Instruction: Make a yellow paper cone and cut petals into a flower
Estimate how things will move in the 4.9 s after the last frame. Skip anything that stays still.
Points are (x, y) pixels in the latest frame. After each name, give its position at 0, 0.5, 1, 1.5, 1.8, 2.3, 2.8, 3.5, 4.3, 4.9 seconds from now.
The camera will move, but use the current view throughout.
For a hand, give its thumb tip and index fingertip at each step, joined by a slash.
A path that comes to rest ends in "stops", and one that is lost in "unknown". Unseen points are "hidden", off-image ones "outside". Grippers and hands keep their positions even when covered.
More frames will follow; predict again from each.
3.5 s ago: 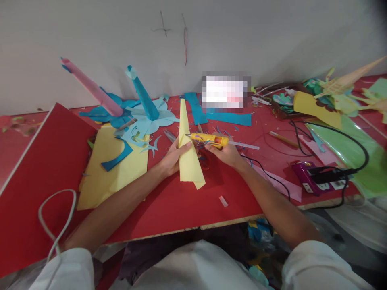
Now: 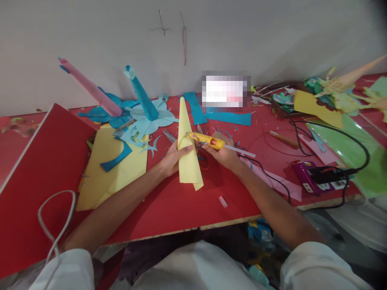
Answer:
yellow hot glue gun: (208, 141) (209, 139) (208, 141) (204, 144) (204, 144) (207, 140) (202, 147) (205, 142) (204, 145) (202, 149)
right hand: (202, 146)/(209, 147) (202, 145)/(208, 145) (202, 145)/(210, 148) (200, 148)/(209, 151) (200, 148)/(210, 150) (203, 146)/(208, 146) (198, 152)/(204, 152) (201, 147)/(210, 149) (200, 149)/(207, 151) (198, 153)/(206, 153)

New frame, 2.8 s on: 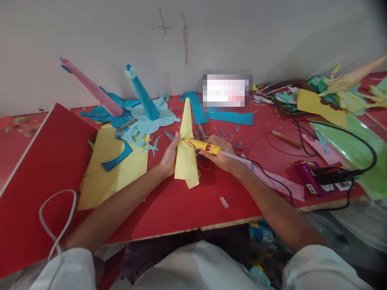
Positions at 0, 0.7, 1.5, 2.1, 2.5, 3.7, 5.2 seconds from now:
yellow paper cone: (186, 150) (187, 149) (187, 150) (187, 151) (187, 150) (187, 148) (184, 127)
yellow hot glue gun: (203, 147) (206, 142) (205, 145) (203, 149) (205, 145) (214, 141) (218, 141)
left hand: (179, 131)/(197, 140) (179, 129)/(196, 139) (179, 132)/(195, 139) (181, 131)/(194, 137) (180, 131)/(194, 137) (180, 131)/(194, 140) (177, 116)/(181, 116)
right hand: (199, 152)/(205, 151) (202, 147)/(211, 149) (201, 149)/(208, 150) (199, 153)/(207, 153) (202, 148)/(210, 151) (209, 147)/(213, 147) (210, 154)/(204, 124)

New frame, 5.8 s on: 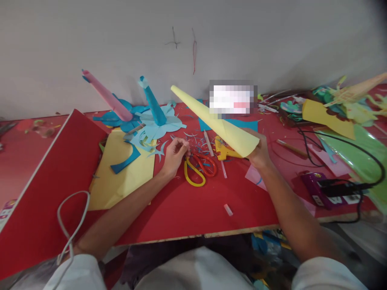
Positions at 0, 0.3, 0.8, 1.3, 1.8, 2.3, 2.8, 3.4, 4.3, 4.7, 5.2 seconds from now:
yellow paper cone: (223, 128) (218, 133) (217, 135) (212, 144) (207, 136) (208, 136) (212, 133) (214, 138) (213, 134) (210, 125) (216, 154)
left hand: (190, 143)/(186, 146) (185, 139)/(179, 152) (176, 135)/(170, 132) (164, 128)/(162, 134) (162, 127)/(158, 133) (160, 125)/(159, 132) (165, 127)/(163, 131) (165, 127)/(163, 133) (164, 129)/(161, 133) (163, 127)/(160, 132) (169, 131)/(167, 134)
right hand: (237, 142)/(236, 133) (236, 143)/(234, 134) (234, 146)/(233, 136) (229, 148)/(225, 142) (243, 130)/(238, 141) (236, 135)/(240, 142) (241, 131)/(240, 136) (245, 144)/(244, 149) (256, 120)/(256, 142) (240, 107)/(244, 123) (246, 165)/(244, 171)

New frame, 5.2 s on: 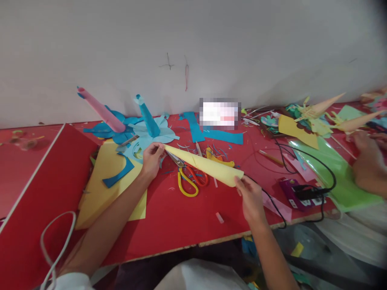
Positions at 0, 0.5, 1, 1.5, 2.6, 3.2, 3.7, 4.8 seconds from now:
yellow paper cone: (209, 166) (210, 156) (204, 141) (203, 144) (205, 145) (205, 144) (201, 146) (200, 143)
left hand: (165, 145)/(162, 147) (161, 144)/(159, 149) (157, 144)/(154, 145) (157, 143)/(154, 146) (157, 144)/(155, 148) (158, 143)/(155, 147) (153, 143)/(152, 149) (155, 144)/(152, 148)
right hand: (234, 176)/(234, 180) (234, 159)/(233, 161) (225, 140)/(226, 140) (224, 143)/(227, 150) (226, 144)/(229, 151) (226, 144)/(226, 144) (221, 146)/(222, 144) (227, 143)/(226, 142)

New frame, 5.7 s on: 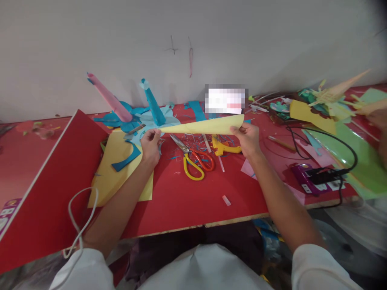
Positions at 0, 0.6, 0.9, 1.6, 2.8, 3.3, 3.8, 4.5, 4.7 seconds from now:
yellow paper cone: (207, 126) (209, 124) (208, 127) (210, 127) (209, 136) (186, 99) (227, 126) (226, 128) (225, 130)
left hand: (161, 128)/(159, 133) (163, 128)/(162, 126) (165, 130)/(164, 132) (176, 137)/(173, 136) (213, 145)/(209, 128) (189, 99)/(196, 108) (193, 115)/(188, 92) (191, 109)/(189, 89) (193, 112)/(191, 90)
right hand: (229, 127)/(231, 125) (234, 124)/(235, 122) (232, 125)/(233, 125) (238, 123)/(239, 118) (222, 130)/(223, 125) (194, 168)/(192, 162) (212, 139)/(215, 128) (230, 128)/(228, 123) (231, 128)/(229, 122)

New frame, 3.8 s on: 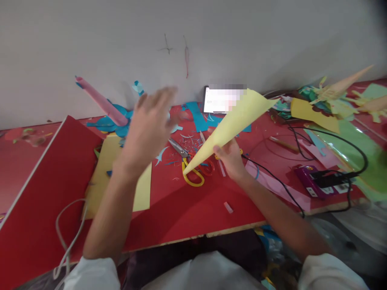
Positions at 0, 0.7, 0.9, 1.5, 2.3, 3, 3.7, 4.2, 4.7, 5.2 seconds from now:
left hand: (191, 119)/(185, 94) (189, 112)/(186, 91) (191, 115)/(188, 92) (191, 108)/(183, 87) (192, 109)/(189, 109) (194, 106)/(187, 118) (199, 115)/(190, 121) (199, 118)/(197, 123) (197, 106)/(200, 125) (186, 114)/(190, 93)
right hand: (213, 144)/(215, 131) (231, 132)/(229, 125) (232, 131)/(230, 124) (229, 132)/(230, 125) stops

